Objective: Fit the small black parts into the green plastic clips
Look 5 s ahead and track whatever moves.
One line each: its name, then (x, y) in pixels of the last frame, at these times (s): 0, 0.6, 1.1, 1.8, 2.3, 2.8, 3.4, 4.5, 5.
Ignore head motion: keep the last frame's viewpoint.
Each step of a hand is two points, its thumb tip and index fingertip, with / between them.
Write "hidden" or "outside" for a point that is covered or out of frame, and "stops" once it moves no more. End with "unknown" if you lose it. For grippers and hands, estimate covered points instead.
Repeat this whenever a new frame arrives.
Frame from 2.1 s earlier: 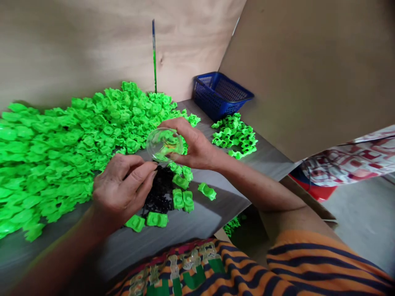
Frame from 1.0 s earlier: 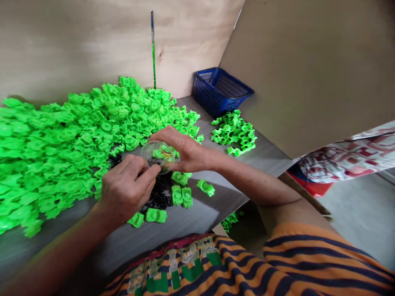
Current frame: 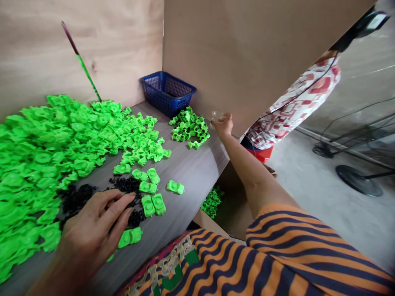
bunch of assembled green and black clips: (189, 127) (189, 127) (187, 132) (189, 138) (198, 150) (218, 167) (212, 208) stops
assembled green and black clip: hidden hidden hidden hidden (204, 122) (204, 122) (204, 122) (230, 180) hidden
left hand: (123, 210)/(133, 197) (159, 167)/(164, 149) (180, 148)/(177, 120) (185, 149)/(182, 125) (193, 164)/(192, 140) (222, 186)/(223, 161) (236, 209)/(242, 187) (194, 181)/(206, 176) (112, 245)/(121, 228)
right hand: (213, 115)/(215, 114) (213, 122)/(215, 115) (185, 106)/(186, 106) (184, 113)/(182, 116) (195, 127)/(190, 128) unknown

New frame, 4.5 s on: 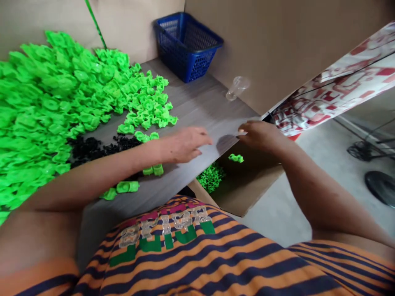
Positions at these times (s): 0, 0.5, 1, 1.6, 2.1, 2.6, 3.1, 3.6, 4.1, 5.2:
pile of small black parts: (104, 149) (104, 149) (104, 149) (107, 161) (104, 155) (103, 150) (102, 145) stops
green plastic clip: (175, 157) (175, 157) (177, 155) (176, 156) (175, 155) (174, 152) (172, 147) (172, 147) (174, 149) (169, 148)
green plastic clip: (128, 187) (128, 187) (133, 186) (135, 182) (131, 176) (129, 170) (126, 163) (124, 162) (121, 162) (118, 163)
green plastic clip: (148, 170) (148, 170) (148, 166) (146, 166) (142, 164) (139, 158) (136, 153) (134, 153) (134, 149) (134, 149)
left hand: (196, 152)/(210, 149) (112, 189)/(122, 178) (132, 189)/(134, 185) (138, 185)/(137, 180) (132, 179)/(132, 174) (130, 172)/(130, 167) (127, 165)/(127, 161) (125, 164)/(125, 160) (126, 166)/(123, 159) (90, 186)/(94, 186)
right hand: (229, 136)/(234, 138) (163, 176)/(160, 152) (153, 172)/(148, 165) (146, 174)/(147, 164) (141, 171)/(144, 160) (138, 166)/(142, 156) (135, 159)/(137, 150) (132, 159)/(135, 149) (172, 150)/(170, 138) (167, 151)/(164, 144)

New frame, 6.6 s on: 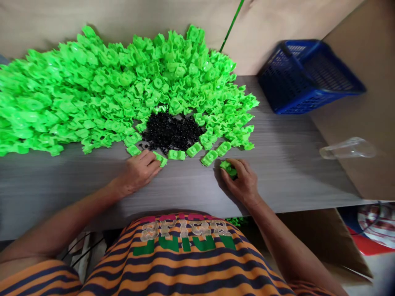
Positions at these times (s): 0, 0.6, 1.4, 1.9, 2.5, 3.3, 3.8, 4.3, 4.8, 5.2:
green plastic clip: (228, 169) (230, 169) (231, 168) (243, 138) (171, 64) (160, 82) (170, 84) (174, 88) (181, 91) (180, 90)
green plastic clip: (134, 150) (134, 150) (144, 151) (135, 128) (164, 87) hidden hidden hidden hidden hidden
left hand: (161, 164)/(157, 167) (158, 162)/(159, 160) (145, 158)/(144, 157) (140, 130)/(142, 126) (174, 63)/(174, 64) (166, 75)/(161, 71) (170, 98)/(171, 78) (175, 103)/(175, 83) (182, 101)/(182, 87) (181, 100)/(180, 87)
right hand: (222, 168)/(223, 160) (223, 169)/(223, 161) (224, 168)/(225, 160) (225, 138)/(229, 126) (166, 68)/(172, 66) (192, 115)/(189, 119) (196, 122)/(191, 123) (190, 113)/(185, 119) (191, 104)/(187, 108) (190, 102)/(186, 105)

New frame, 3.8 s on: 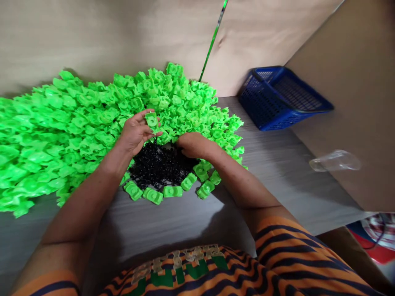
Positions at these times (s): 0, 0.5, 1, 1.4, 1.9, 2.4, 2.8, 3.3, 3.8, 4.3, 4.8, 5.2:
green plastic clip: (152, 121) (157, 124) (163, 128) (162, 126) (168, 128) (168, 129) (169, 127) (170, 127) (167, 127) (168, 128) (169, 129) (166, 123)
left hand: (155, 131)/(154, 111) (160, 136)/(158, 115) (166, 134)/(165, 119) (166, 133)/(163, 119) (174, 138)/(171, 121) (170, 139)/(172, 122) (173, 135)/(173, 121) (175, 131)/(172, 121) (174, 131)/(171, 120) (174, 132)/(173, 122) (174, 132)/(173, 125) (171, 127)/(169, 119)
right hand: (185, 149)/(180, 148) (177, 141)/(173, 147) (177, 134)/(173, 137) (176, 132)/(172, 134) (174, 131)/(172, 135) (173, 131)/(172, 136) (174, 131)/(172, 135) (173, 130)/(172, 135) (172, 129)/(174, 135) (173, 130)/(173, 136) (174, 133)/(172, 136) (166, 123)/(168, 123)

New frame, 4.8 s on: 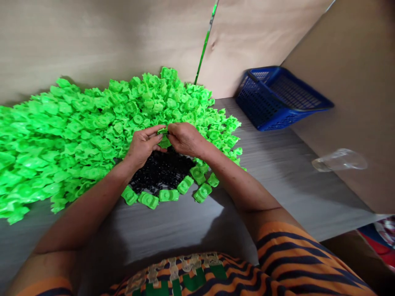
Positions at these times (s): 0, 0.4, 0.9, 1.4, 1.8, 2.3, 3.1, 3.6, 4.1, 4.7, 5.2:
green plastic clip: (163, 132) (159, 126) (160, 128) (140, 118) (142, 122) (134, 124) (139, 128) (151, 125) (160, 124) stops
left hand: (168, 135)/(167, 127) (163, 130)/(163, 122) (165, 130)/(166, 122) (146, 118)/(143, 110) (148, 125)/(148, 117) (149, 127)/(141, 121) (161, 123)/(147, 125) (159, 128)/(154, 122) (162, 128)/(163, 118) (163, 132)/(164, 118) (162, 125)/(164, 121)
right hand: (169, 135)/(167, 139) (158, 126)/(162, 125) (156, 124)/(162, 128) (180, 148)/(176, 147) (180, 148)/(175, 150) (163, 151)/(163, 153) (154, 156)/(148, 159) (174, 128)/(166, 128) (171, 126)/(165, 128) (165, 127)/(159, 132) (166, 126)/(159, 129)

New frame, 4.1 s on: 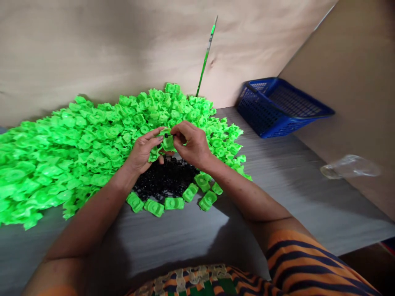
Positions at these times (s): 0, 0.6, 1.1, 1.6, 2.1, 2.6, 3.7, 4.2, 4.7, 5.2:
green plastic clip: (165, 134) (165, 134) (164, 135) (164, 132) (164, 133) (165, 135) (158, 129) (159, 133) (162, 134) (164, 134)
left hand: (167, 138)/(168, 129) (168, 142)/(169, 129) (167, 135)/(169, 132) (163, 133)/(165, 128) (163, 134)/(166, 129) (164, 135)/(167, 133) (164, 135)/(158, 119) (159, 132)/(159, 123) (160, 133)/(159, 122) (163, 137)/(162, 123)
right hand: (176, 136)/(170, 138) (170, 137)/(165, 142) (171, 136)/(165, 139) (169, 135)/(171, 137) (168, 135)/(172, 140) (170, 137)/(172, 142) (177, 161)/(171, 163) (173, 144)/(164, 149) (173, 143)/(168, 145) (174, 140)/(167, 142)

